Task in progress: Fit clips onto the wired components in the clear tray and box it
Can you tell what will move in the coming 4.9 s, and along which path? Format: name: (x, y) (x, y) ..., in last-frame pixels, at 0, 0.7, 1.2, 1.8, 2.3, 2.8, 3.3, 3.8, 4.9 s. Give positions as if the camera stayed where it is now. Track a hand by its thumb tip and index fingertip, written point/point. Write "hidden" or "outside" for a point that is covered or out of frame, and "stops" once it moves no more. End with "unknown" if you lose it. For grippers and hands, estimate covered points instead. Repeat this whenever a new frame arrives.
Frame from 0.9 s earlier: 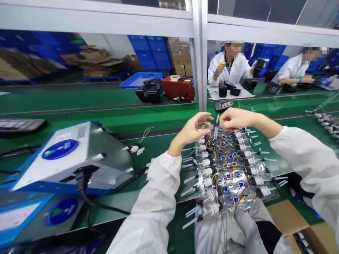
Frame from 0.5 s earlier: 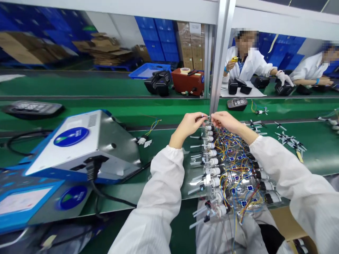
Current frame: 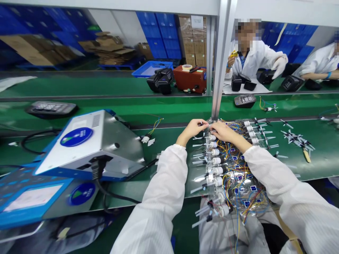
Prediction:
right hand: (212, 132)/(211, 132) (211, 128)/(211, 126) (211, 129)/(210, 128) (211, 128)/(210, 127) (211, 128)/(209, 127) (211, 129)/(209, 128) (211, 129)/(210, 127) (211, 130)/(210, 128) (286, 139)/(286, 138)

